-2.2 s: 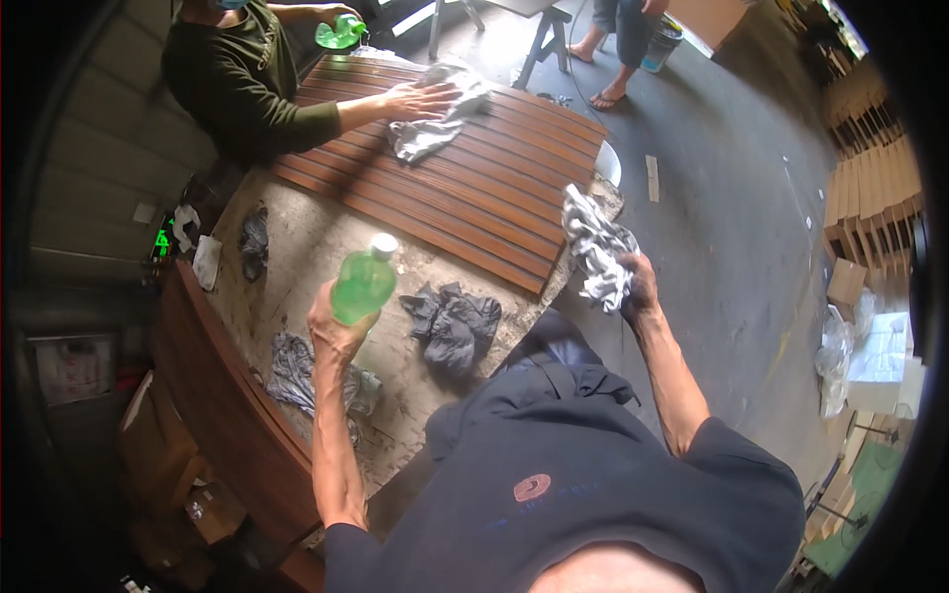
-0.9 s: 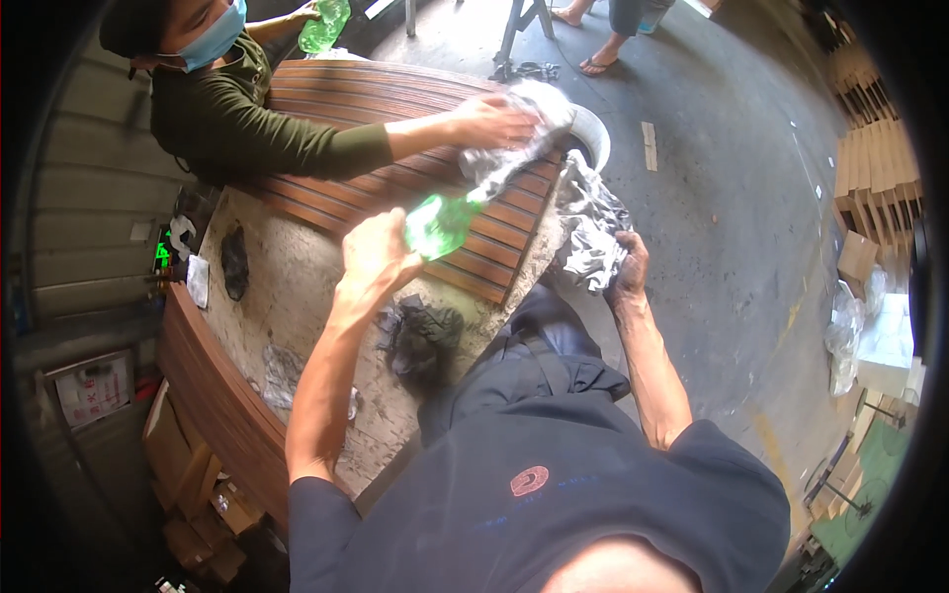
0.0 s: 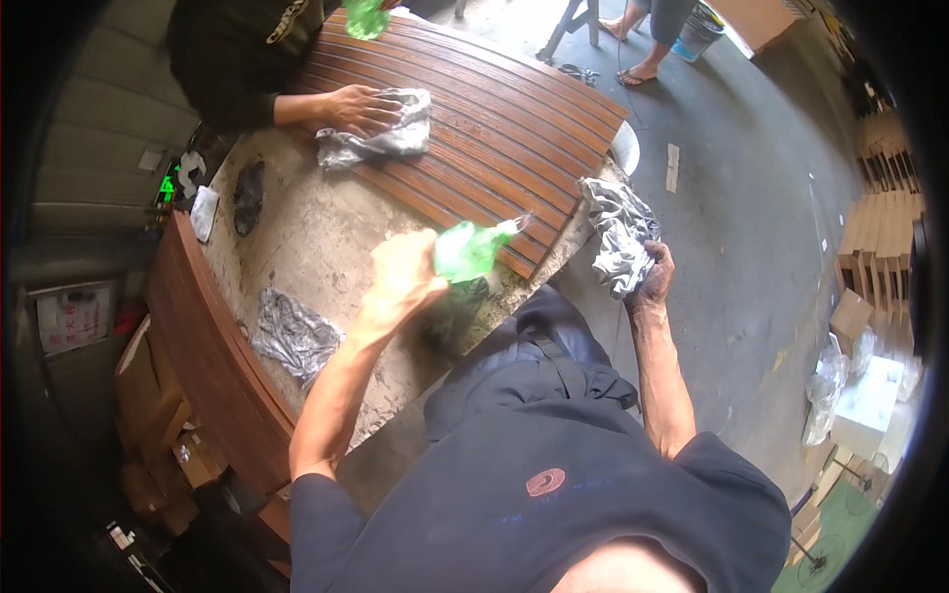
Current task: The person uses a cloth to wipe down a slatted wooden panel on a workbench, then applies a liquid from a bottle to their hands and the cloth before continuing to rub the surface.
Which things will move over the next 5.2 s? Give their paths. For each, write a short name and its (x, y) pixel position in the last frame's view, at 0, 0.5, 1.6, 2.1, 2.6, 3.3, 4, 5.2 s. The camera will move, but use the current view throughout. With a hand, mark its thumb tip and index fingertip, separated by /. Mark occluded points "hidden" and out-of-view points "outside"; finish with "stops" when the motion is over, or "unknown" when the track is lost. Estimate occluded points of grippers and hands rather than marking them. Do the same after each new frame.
green bottle with white cap: (470, 249) (426, 197) (313, 305) stops
white cloth: (620, 237) (612, 234) (462, 161) (422, 181) (402, 167) (563, 104) (470, 130) (637, 113)
left hand: (443, 264)/(430, 246) (432, 230)/(404, 213) (518, 291)/(494, 279) (516, 273)/(488, 264) (515, 278)/(498, 264) (514, 282)/(492, 270) (515, 277)/(495, 264) (501, 227)/(484, 195)
right hand: (648, 243)/(626, 226) (642, 243)/(619, 227) (510, 209)/(482, 182) (458, 222)/(431, 206) (436, 196)/(408, 183) (580, 136)/(556, 105) (507, 157)/(475, 136) (631, 136)/(645, 118)

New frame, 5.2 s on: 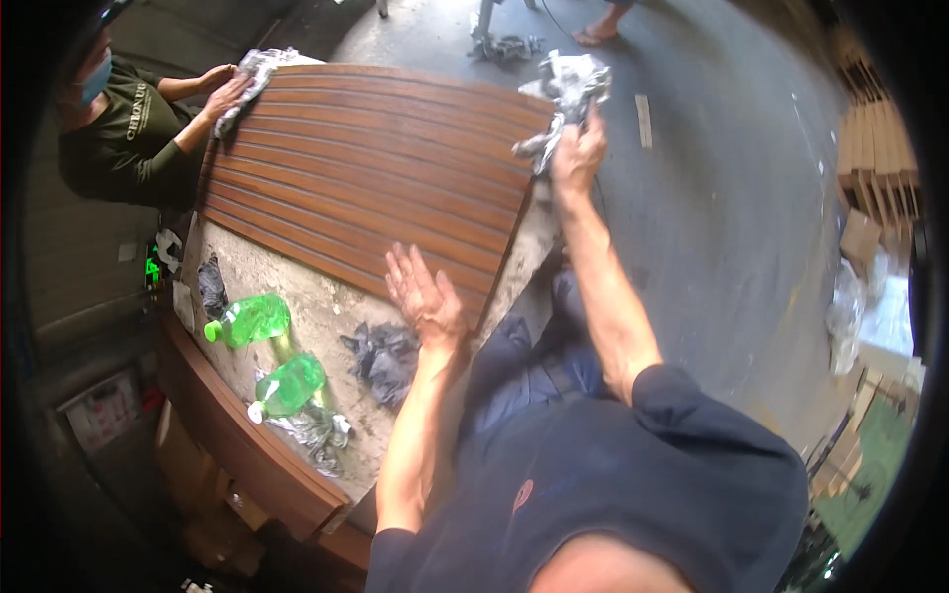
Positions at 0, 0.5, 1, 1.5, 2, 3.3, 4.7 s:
white cloth: (566, 101) (515, 230) (403, 195) (323, 132) (392, 89) (452, 250) (447, 86)
slatted wooden panel: (378, 181) (378, 181) (378, 181) (378, 181) (378, 181) (378, 181) (296, 173)
left hand: (439, 275)/(412, 248) (433, 272)/(413, 245) (438, 283)/(414, 256) (437, 294)/(413, 262) (445, 301)/(419, 268) (406, 300)/(369, 300) (401, 281)/(378, 274)
right hand: (563, 132)/(577, 104) (493, 283)/(503, 238) (417, 255)/(393, 224) (355, 147)/(339, 140) (391, 91)/(386, 79) (497, 266)/(453, 279) (508, 108)/(475, 101)

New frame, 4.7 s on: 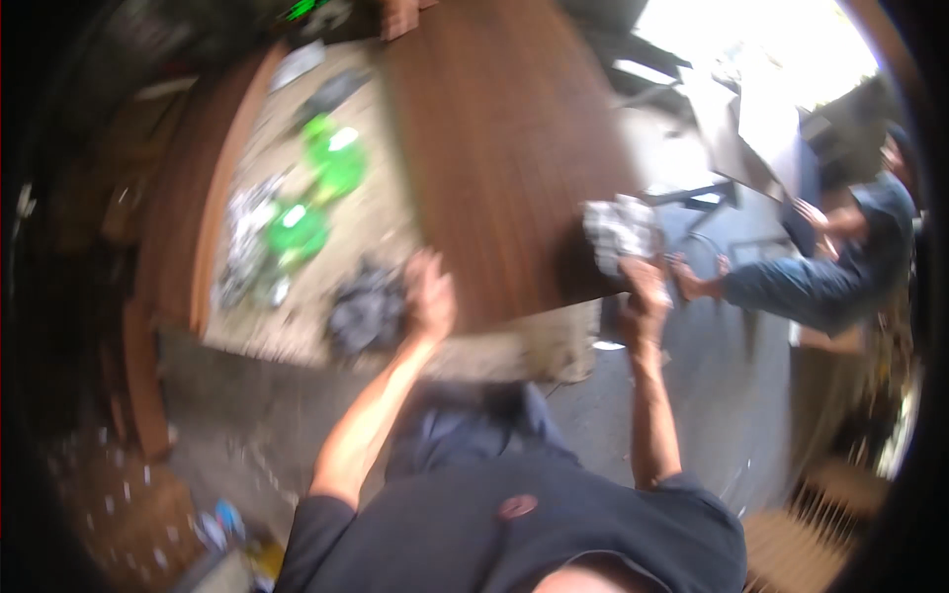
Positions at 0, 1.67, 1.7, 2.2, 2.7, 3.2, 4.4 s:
white cloth: (620, 234) (360, 312) stops
dark gray cloth: (369, 307) (546, 412) (558, 413) (603, 340) (592, 309) (601, 330) (633, 321)
slatted wooden panel: (512, 156) (472, 59) (472, 59) (472, 59) hidden hidden hidden
left hand: (447, 281)/(442, 258) (536, 425)/(530, 410) (545, 423)/(540, 411) (594, 375)/(580, 360) (573, 391)/(566, 382) (591, 346)/(588, 337) (629, 319)/(643, 320)
right hand: (629, 293)/(623, 267) (559, 452)/(584, 404) (569, 452)/(590, 405) (621, 361)/(617, 351) (569, 329)/(568, 326) (617, 331)/(612, 325) (635, 303)/(619, 300)

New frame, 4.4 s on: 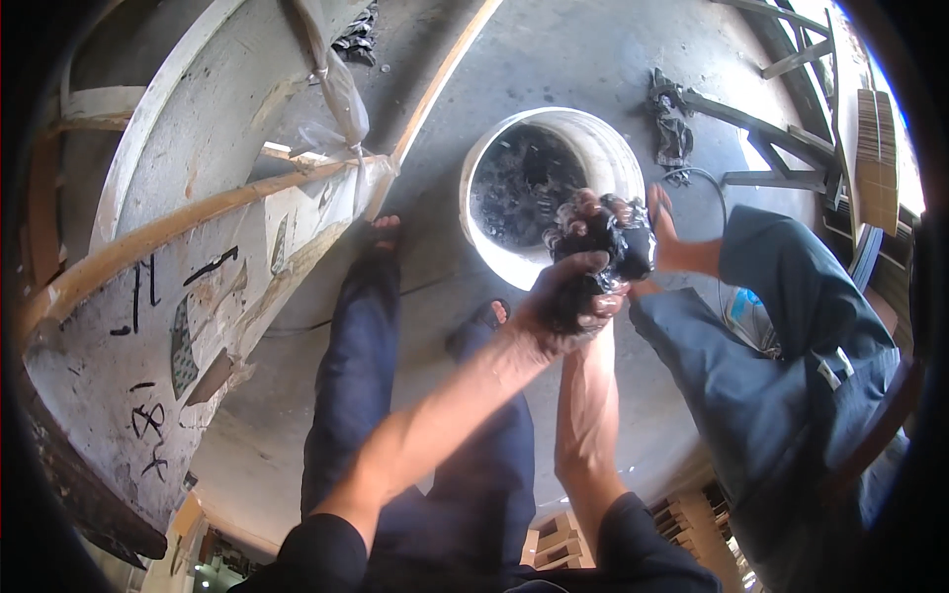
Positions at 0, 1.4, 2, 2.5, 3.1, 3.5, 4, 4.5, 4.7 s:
dark gray cloth: (596, 255) (638, 305) (601, 210) (603, 240) (604, 277) (574, 261) (346, 500) (131, 517) (83, 490)
left hand: (589, 252)/(620, 272) (604, 301)/(635, 307) (622, 256)/(609, 231) (575, 293)/(560, 253) (613, 337)/(604, 322) (580, 317)/(557, 287) (324, 510)/(336, 490) (103, 505)/(96, 471) (95, 477)/(70, 427)
right hand: (617, 221)/(588, 197) (637, 235)/(624, 215) (616, 165)/(611, 163) (602, 191)/(601, 166) (613, 237)/(601, 213) (627, 250)/(612, 230) (363, 512)/(347, 466) (172, 569)/(111, 466) unknown

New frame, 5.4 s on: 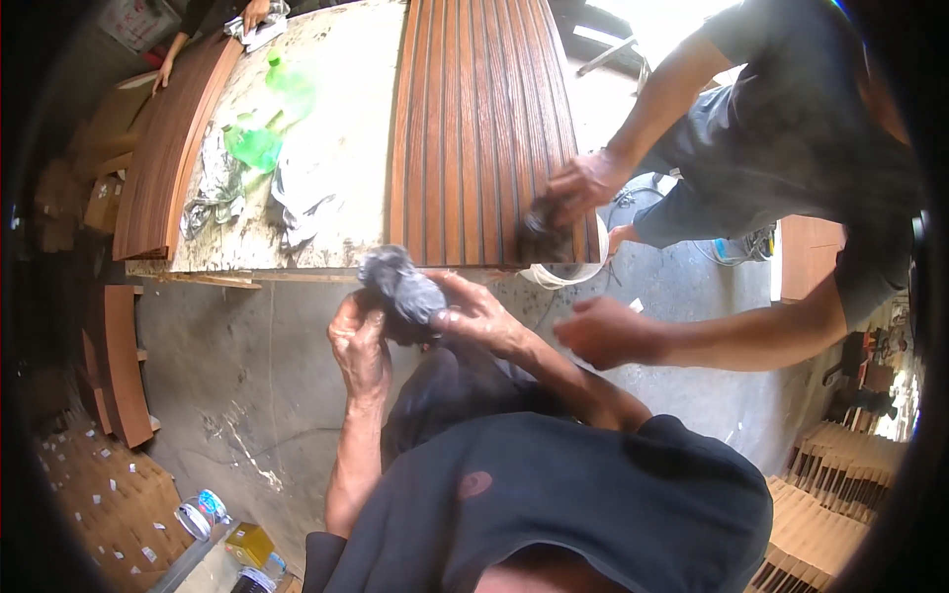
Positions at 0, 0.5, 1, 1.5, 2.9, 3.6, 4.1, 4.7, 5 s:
dark gray cloth: (402, 294) (404, 309) (354, 314) (333, 340) (392, 329) (365, 335) (462, 341) (599, 249) (638, 227)
left hand: (382, 304)/(385, 290) (360, 278)/(371, 266) (331, 308)/(344, 289) (308, 313)/(326, 297) (352, 290)/(370, 259) (347, 352)/(373, 329) (434, 341)/(459, 352) (598, 258)/(611, 261) (631, 231)/(634, 248)
right hand: (430, 331)/(420, 276) (447, 303)/(442, 285) (387, 320)/(381, 288) (382, 342)/(379, 310) (443, 339)/(423, 312) (407, 320)/(415, 315) (487, 317)/(510, 309) (581, 296)/(605, 267) (684, 256)/(672, 229)

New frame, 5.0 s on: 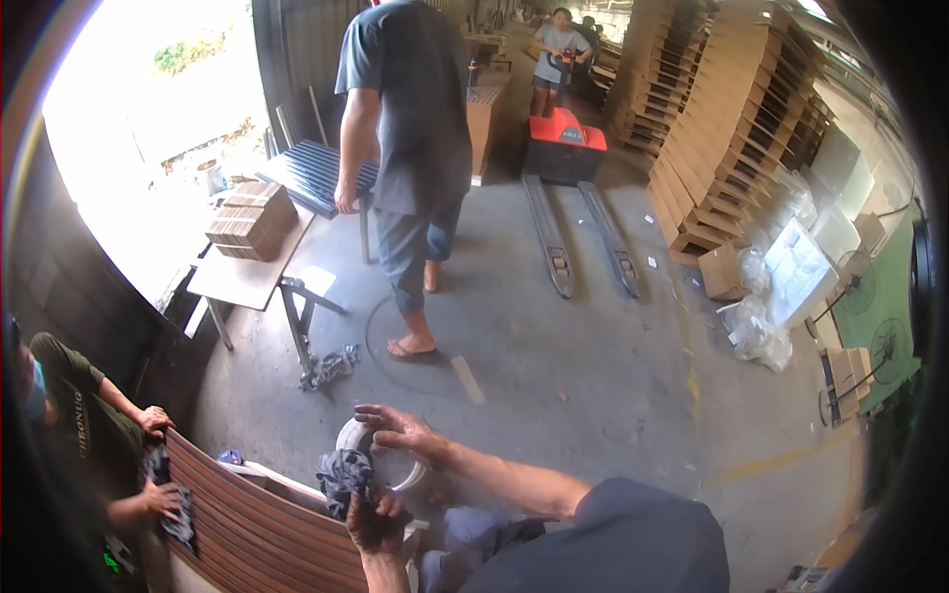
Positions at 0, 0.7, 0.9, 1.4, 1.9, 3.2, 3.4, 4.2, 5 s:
dark gray cloth: (347, 480) (356, 443) (358, 436) (333, 424) (336, 413) (328, 523) (330, 579) outside (373, 585)
left hand: (349, 492)/(367, 485) (388, 464)/(390, 454) (372, 458)/(398, 448) (359, 440)/(352, 431) (349, 428)/(340, 431) (364, 592)/(333, 572) outside outside outside
right hand: (375, 444)/(353, 429) (345, 436)/(331, 429) (352, 379)/(300, 395) (314, 414)/(303, 415) (321, 398)/(319, 395) (318, 494)/(327, 494) (319, 556)/(302, 548) outside (374, 588)/(363, 579)

